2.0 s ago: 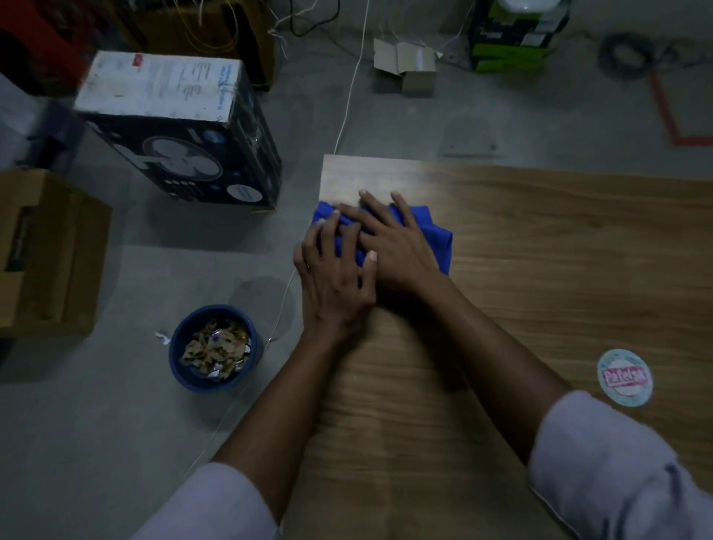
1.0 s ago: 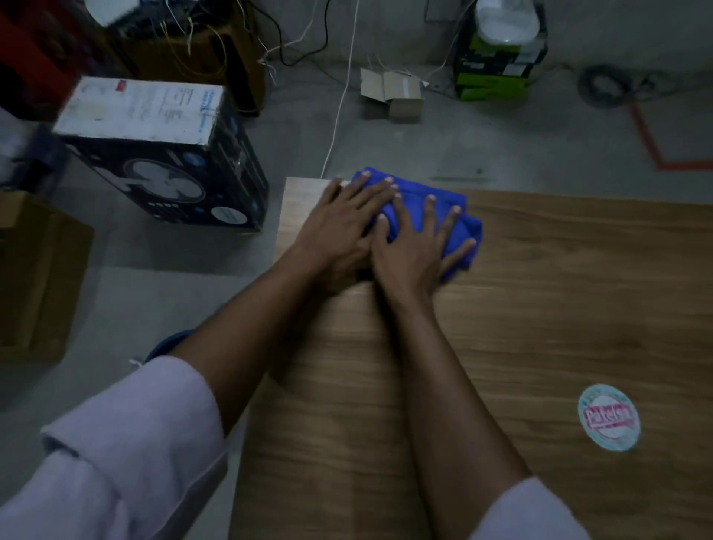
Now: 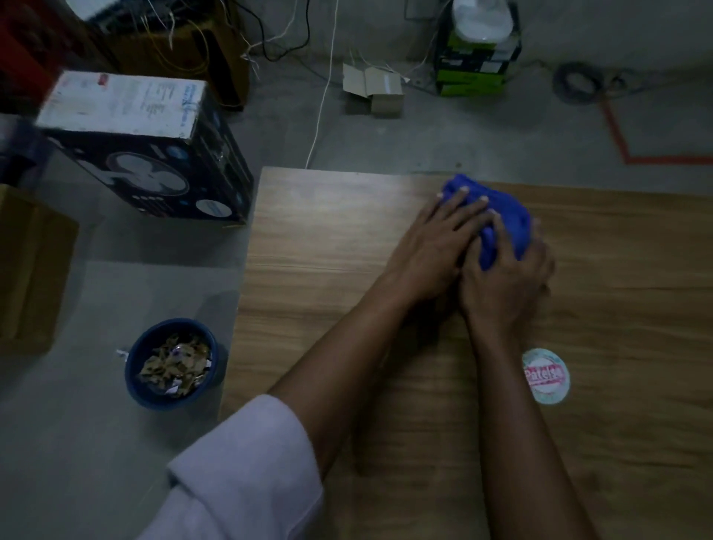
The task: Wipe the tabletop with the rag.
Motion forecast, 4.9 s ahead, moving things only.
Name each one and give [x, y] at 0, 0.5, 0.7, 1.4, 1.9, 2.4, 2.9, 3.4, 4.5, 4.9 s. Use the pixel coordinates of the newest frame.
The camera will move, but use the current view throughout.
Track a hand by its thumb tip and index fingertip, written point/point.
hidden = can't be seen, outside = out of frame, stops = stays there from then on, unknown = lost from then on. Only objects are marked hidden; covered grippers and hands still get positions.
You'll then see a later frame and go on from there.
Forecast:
blue rag: [490, 223] [383, 221] [304, 203] [351, 234] [446, 292] [364, 280] [369, 313] [424, 307] [386, 215] [299, 252]
left hand: [461, 255]/[474, 220] [348, 238]/[347, 208] [298, 224]/[262, 177] [287, 274]/[271, 247] [318, 316]/[305, 281] [313, 319]/[293, 290] [288, 324]/[273, 301] [374, 288]/[366, 260] [369, 243]/[343, 221] [274, 291]/[254, 272]
right hand: [476, 241]/[498, 218] [353, 223]/[370, 202] [317, 209]/[325, 195] [327, 251]/[339, 217] [427, 291]/[450, 266] [321, 262]/[344, 226] [363, 265]/[362, 266] [386, 289]/[392, 257] [347, 199]/[365, 171] [253, 279]/[240, 247]

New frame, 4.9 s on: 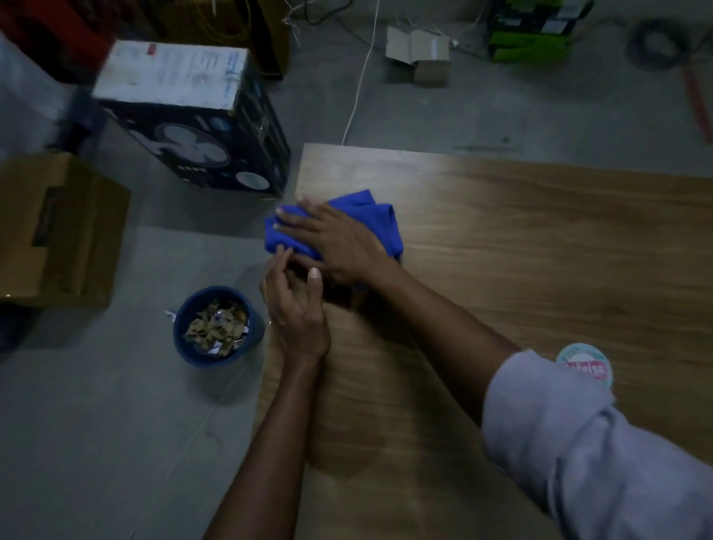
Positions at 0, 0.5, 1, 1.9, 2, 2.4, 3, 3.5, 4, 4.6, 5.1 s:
blue rag: [338, 230] [495, 290] [403, 318] [489, 391] [487, 382] [359, 333] [308, 366] [432, 334] [457, 349] [380, 344] [361, 327]
left hand: [314, 269]/[295, 249] [358, 307]/[353, 281] [362, 314]/[343, 276] [325, 370]/[314, 336] [322, 377]/[313, 344] [305, 380]/[312, 365] [289, 451]/[288, 424] [309, 431]/[310, 395] [313, 424]/[322, 413] [279, 422]/[293, 409] [258, 442]/[273, 440]
right hand: [293, 256]/[282, 223] [460, 268]/[484, 236] [361, 320]/[362, 278] [452, 356]/[484, 323] [440, 348]/[477, 317] [316, 340]/[319, 297] [253, 396]/[252, 348] [403, 306]/[419, 281] [416, 322]/[445, 291] [332, 333]/[349, 293] [317, 323]/[337, 284]

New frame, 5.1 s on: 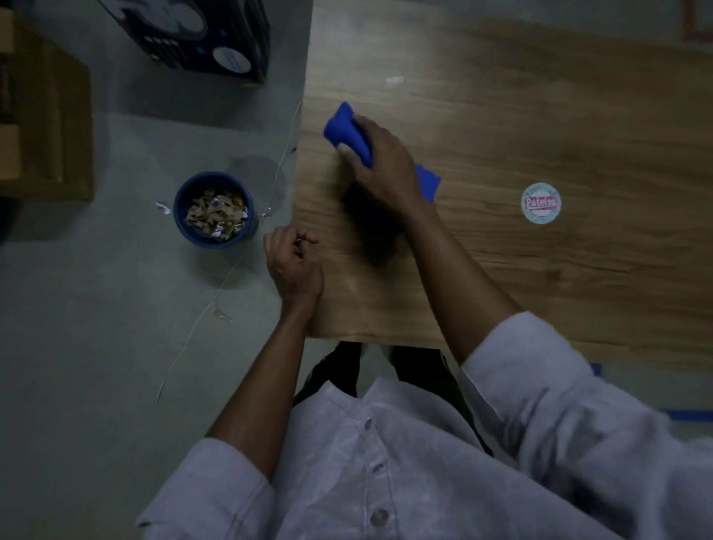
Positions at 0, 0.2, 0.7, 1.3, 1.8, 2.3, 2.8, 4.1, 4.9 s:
blue rag: [379, 157] [349, 187] [367, 202] [431, 207] [460, 244] [486, 257] [498, 305] [397, 341] [388, 304]
left hand: [300, 245]/[313, 239] [291, 243]/[295, 239] [322, 248]/[323, 246] [405, 280]/[396, 242] [409, 289]/[397, 263] [427, 305]/[423, 270] [420, 329]/[408, 287] [375, 376]/[371, 361] [345, 335]/[343, 315]
right hand: [345, 150]/[358, 121] [307, 198]/[308, 170] [339, 194]/[358, 163] [404, 234]/[408, 198] [416, 259]/[444, 216] [450, 275]/[451, 247] [458, 315]/[452, 280] [368, 359]/[356, 331] [348, 322]/[350, 290]

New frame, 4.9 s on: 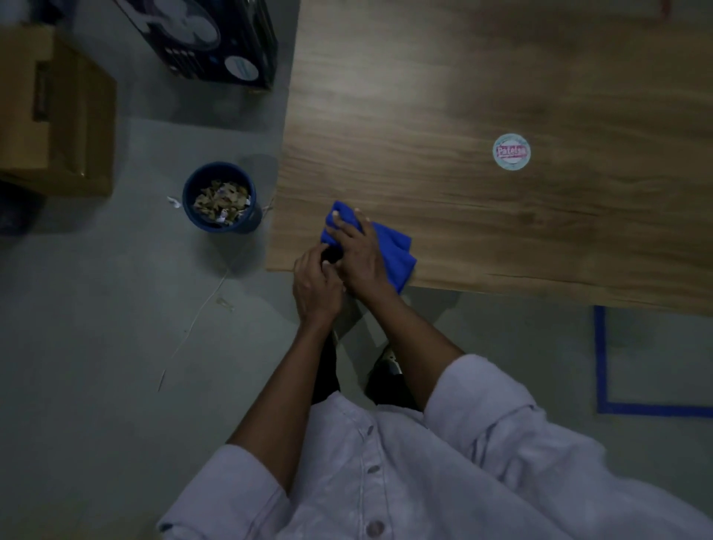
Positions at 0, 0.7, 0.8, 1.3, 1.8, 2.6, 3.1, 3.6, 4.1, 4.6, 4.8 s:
blue rag: [370, 245] [387, 269] [399, 276] [460, 279] [456, 273] [442, 265] [436, 254] [345, 273] [328, 249] [417, 243] [366, 221]
left hand: [326, 264]/[327, 252] [337, 273]/[339, 265] [327, 273]/[329, 265] [399, 244]/[397, 241] [394, 241]/[390, 240] [376, 251]/[372, 261] [359, 249]/[365, 244] [290, 218]/[304, 221] [286, 232]/[288, 231] [336, 239]/[342, 220] [285, 226]/[282, 211]
right hand: [332, 261]/[334, 232] [349, 280]/[343, 261] [384, 288]/[362, 260] [442, 282]/[435, 247] [434, 278]/[433, 244] [417, 265]/[415, 232] [416, 250]/[415, 218] [333, 287]/[302, 254] [300, 243]/[301, 233] [395, 227]/[416, 205] [341, 207]/[361, 186]

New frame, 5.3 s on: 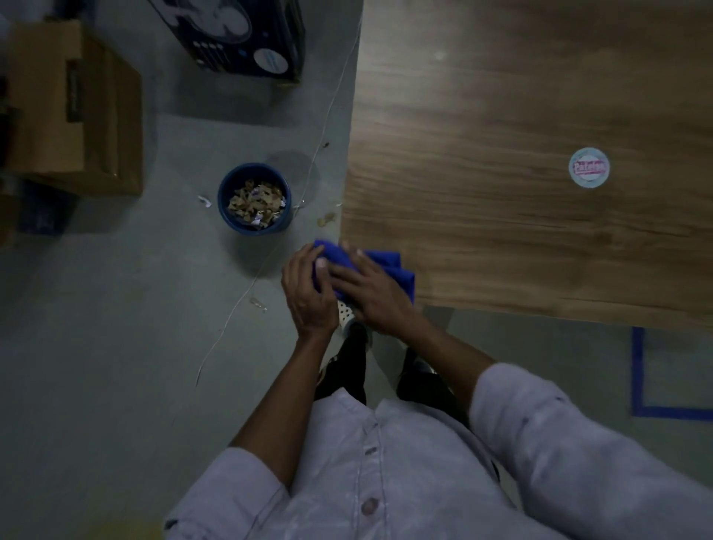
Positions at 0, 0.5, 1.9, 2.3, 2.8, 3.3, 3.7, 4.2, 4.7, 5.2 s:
blue rag: [363, 275] [372, 181] [381, 128] [392, 206] [392, 67] [398, 44] [417, 7] [466, 9] [606, 73] [489, 135]
left hand: [318, 260]/[319, 250] [330, 246]/[325, 234] [388, 232]/[354, 203] [365, 174]/[341, 165] [363, 71]/[348, 70] [388, 14]/[358, 1] [416, 28]/outside [417, 35]/[392, 1] [423, 61]/[402, 33] [453, 140]/[434, 104]
right hand: [346, 298]/[323, 264] [355, 196]/[347, 162] [357, 137]/[355, 106] [370, 223]/[366, 179] [367, 77]/[366, 46] [374, 55]/[372, 24] [399, 8]/outside [442, 7]/outside [591, 52]/[616, 36] [465, 147]/[470, 109]

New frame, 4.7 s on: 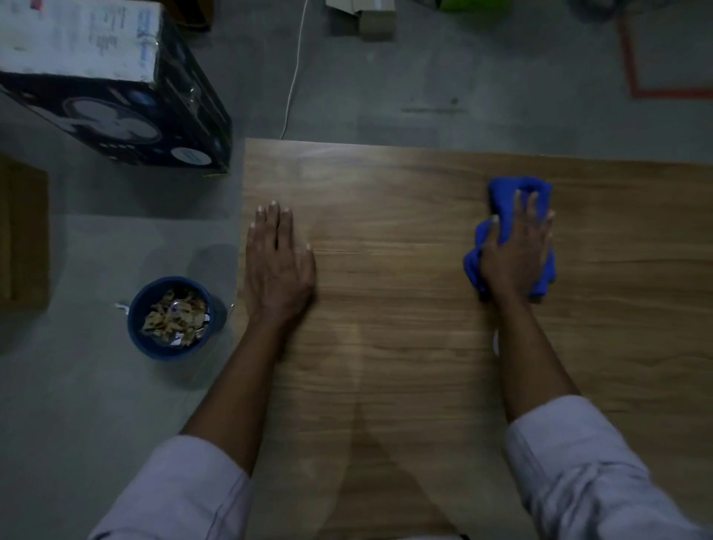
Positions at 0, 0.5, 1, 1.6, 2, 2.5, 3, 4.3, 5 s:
blue rag: [514, 239] [392, 323] [396, 429] [427, 498] [509, 503] [577, 488] [614, 457] outside outside
left hand: [306, 245]/[281, 210] [349, 337]/[324, 294] [343, 426]/[343, 389] [371, 539]/[359, 482] outside/[425, 472] [565, 505]/[528, 434] [620, 455]/[579, 400] [679, 464]/[637, 411] [667, 357]/[634, 312]
right hand: [494, 221]/[518, 198] [366, 336]/[367, 293] [363, 434]/[378, 391] [396, 501]/[415, 452] [483, 496]/[499, 455] [550, 489]/[557, 444] [580, 466]/[593, 424] outside outside

